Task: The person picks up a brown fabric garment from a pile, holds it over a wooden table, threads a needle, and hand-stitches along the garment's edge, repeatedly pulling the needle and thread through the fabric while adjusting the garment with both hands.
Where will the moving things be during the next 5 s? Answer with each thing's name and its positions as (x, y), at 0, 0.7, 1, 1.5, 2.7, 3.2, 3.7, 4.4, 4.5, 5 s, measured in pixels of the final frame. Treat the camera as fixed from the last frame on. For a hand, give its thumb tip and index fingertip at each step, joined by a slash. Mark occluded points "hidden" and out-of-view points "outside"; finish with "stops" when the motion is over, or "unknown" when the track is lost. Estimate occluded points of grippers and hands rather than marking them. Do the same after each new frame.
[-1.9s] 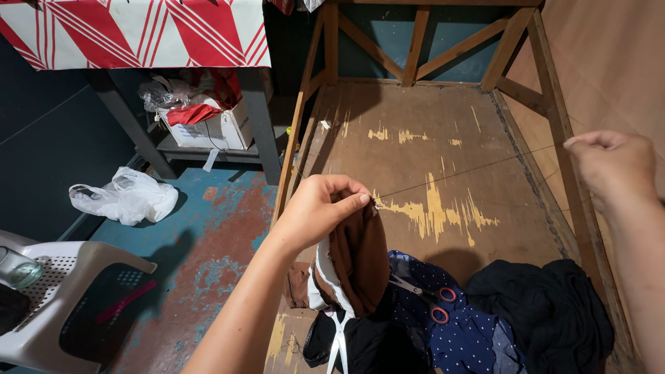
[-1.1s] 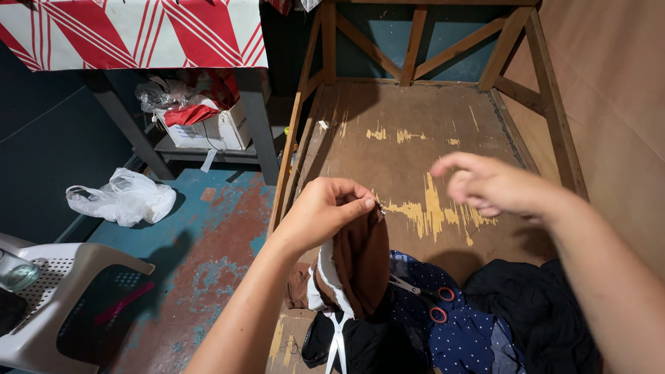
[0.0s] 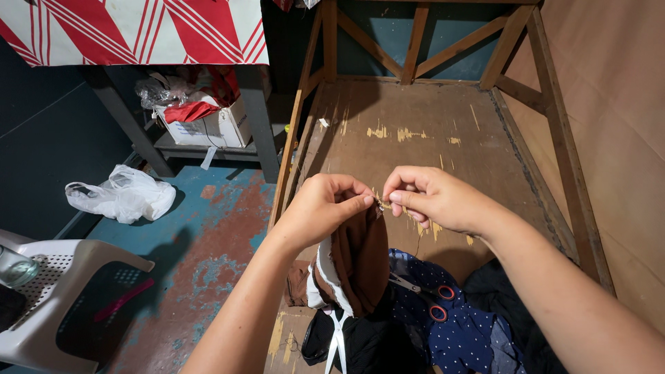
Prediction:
sewing needle with dark thread: (384, 202) (382, 201) (383, 200) (380, 194) (356, 181) (358, 189) (440, 127) (401, 177) (376, 194) (396, 180)
left hand: (371, 200)/(369, 200) (373, 200)/(374, 200) (375, 197)/(379, 199) (375, 196)/(377, 199) (358, 178)/(365, 182) (358, 188)/(367, 191) (351, 194)/(359, 195) (351, 192)/(360, 194) (350, 192)/(359, 193) (346, 188)/(354, 189)
right hand: (392, 197)/(388, 203) (392, 200)/(386, 205) (391, 199)/(386, 204) (389, 192)/(384, 192) (364, 197)/(360, 180) (366, 201)/(364, 190) (450, 122)/(457, 119) (398, 182)/(395, 177) (374, 197)/(374, 193) (396, 182)/(394, 185)

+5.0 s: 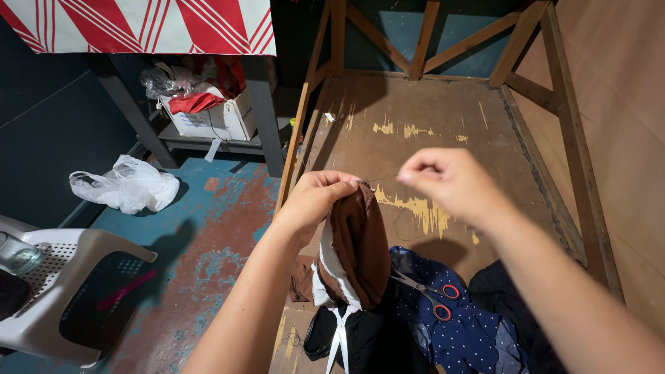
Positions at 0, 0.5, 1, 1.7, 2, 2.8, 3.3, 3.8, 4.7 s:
brown garment with white trim: (355, 249) (353, 247) (354, 248) (348, 250) (340, 260) (310, 271) (314, 270) (315, 274) (316, 278)
sewing needle with dark thread: (405, 176) (519, 169) (555, 161) hidden hidden (317, 224) (319, 223) (318, 226) (319, 220)
left hand: (354, 183)/(362, 185) (346, 182)/(354, 184) (352, 185)/(359, 187) (348, 187)/(355, 187) (338, 198)/(341, 201) (305, 214)/(315, 215) (302, 217)/(314, 219) (309, 218)/(319, 221) (311, 221)/(309, 216)
right hand: (405, 178)/(403, 181) (519, 173)/(520, 173) (564, 162)/(564, 160) (362, 189)/(361, 193) (349, 196)/(348, 199) (323, 225)/(317, 228) (323, 226)/(323, 234) (321, 230)/(322, 239) (324, 225)/(326, 229)

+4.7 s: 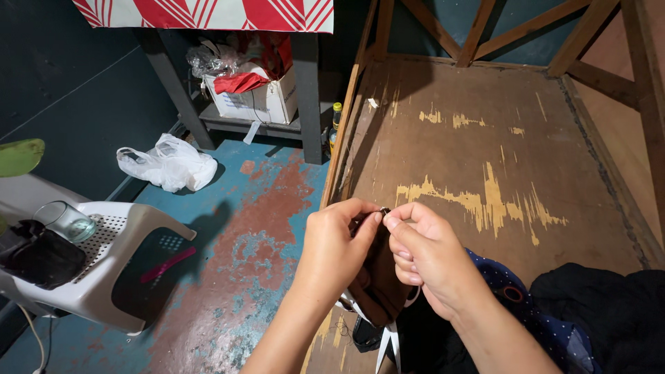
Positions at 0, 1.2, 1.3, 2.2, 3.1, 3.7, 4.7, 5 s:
sewing needle with dark thread: (384, 215) (394, 206) (398, 200) (425, 173) (500, 161) (542, 154) (381, 208) (425, 169)
left hand: (377, 216)/(372, 210) (388, 211)/(384, 207) (388, 214)/(385, 208) (379, 217)/(378, 215) (362, 213)/(363, 215) (363, 212)/(364, 213) (369, 213)/(371, 214) (370, 214)/(370, 214)
right hand: (391, 220)/(391, 225) (398, 197)/(399, 204) (402, 191)/(401, 198) (451, 142)/(446, 149) unknown

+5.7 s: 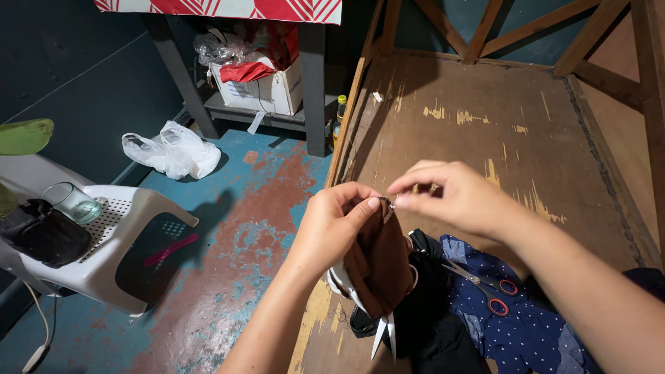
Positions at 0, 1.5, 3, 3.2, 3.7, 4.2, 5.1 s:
brown garment with white trim: (375, 260) (379, 216) (402, 245) (397, 254) (383, 266) (384, 269) (384, 272)
sewing needle with dark thread: (393, 197) hidden hidden hidden (421, 203) (417, 213) (407, 216)
left hand: (379, 202)/(379, 202) (308, 189)/(312, 186) (397, 204)/(399, 205) (398, 203)/(401, 203) (398, 214)/(400, 213) (397, 215)/(401, 216) (397, 218)/(397, 218)
right hand: (406, 200)/(399, 195) (481, 151)/(477, 150) (428, 195)/(427, 196) (421, 201)/(420, 202) (428, 197)/(413, 200) (424, 209)/(414, 213) (421, 216)/(406, 214)

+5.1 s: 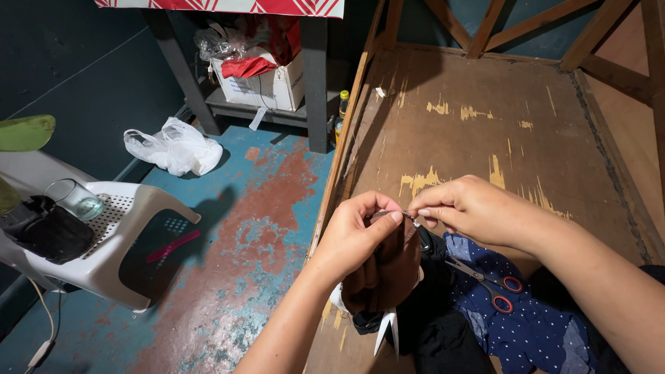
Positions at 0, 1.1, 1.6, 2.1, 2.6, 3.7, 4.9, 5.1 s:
right hand: (424, 214)/(409, 211) (420, 217)/(406, 226) (414, 215)/(404, 222) (413, 214)/(407, 217) (416, 200)/(407, 214) (414, 203)/(414, 220) (414, 208)/(409, 225) (415, 204)/(407, 221)

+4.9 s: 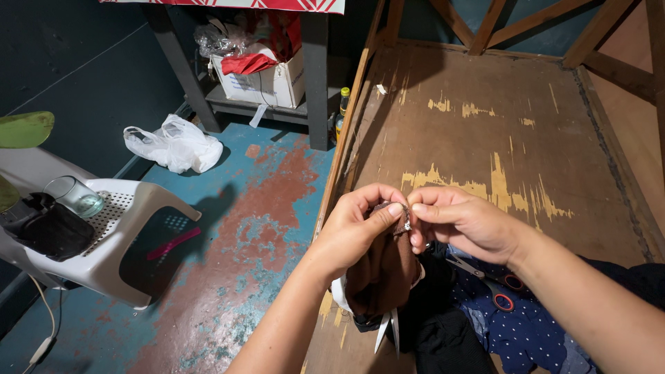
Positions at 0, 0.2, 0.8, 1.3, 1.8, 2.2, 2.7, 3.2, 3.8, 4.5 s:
brown garment with white trim: (382, 266) (383, 265) (384, 261) (384, 257) (384, 256) (383, 256) (381, 255) (384, 253) (383, 255) (390, 252)
sewing needle with dark thread: (407, 209) (406, 206) (397, 196) (383, 190) (424, 164) (422, 189) (527, 104) (436, 176) (468, 165) (459, 265)
left hand: (401, 206)/(405, 207) (399, 205)/(402, 205) (394, 196)/(396, 198) (388, 188)/(391, 190) (387, 193)/(389, 195) (387, 191)/(389, 194) (382, 190)/(383, 193) (385, 189)/(388, 191) (385, 189)/(387, 192) (390, 185)/(389, 185)
right hand: (417, 206)/(410, 223) (417, 202)/(409, 219) (424, 183)/(413, 185) (397, 203)/(389, 188) (432, 156)/(425, 155) (423, 193)/(424, 185) (531, 106)/(534, 105) (436, 182)/(426, 169) (475, 168)/(469, 175) (473, 275)/(484, 281)

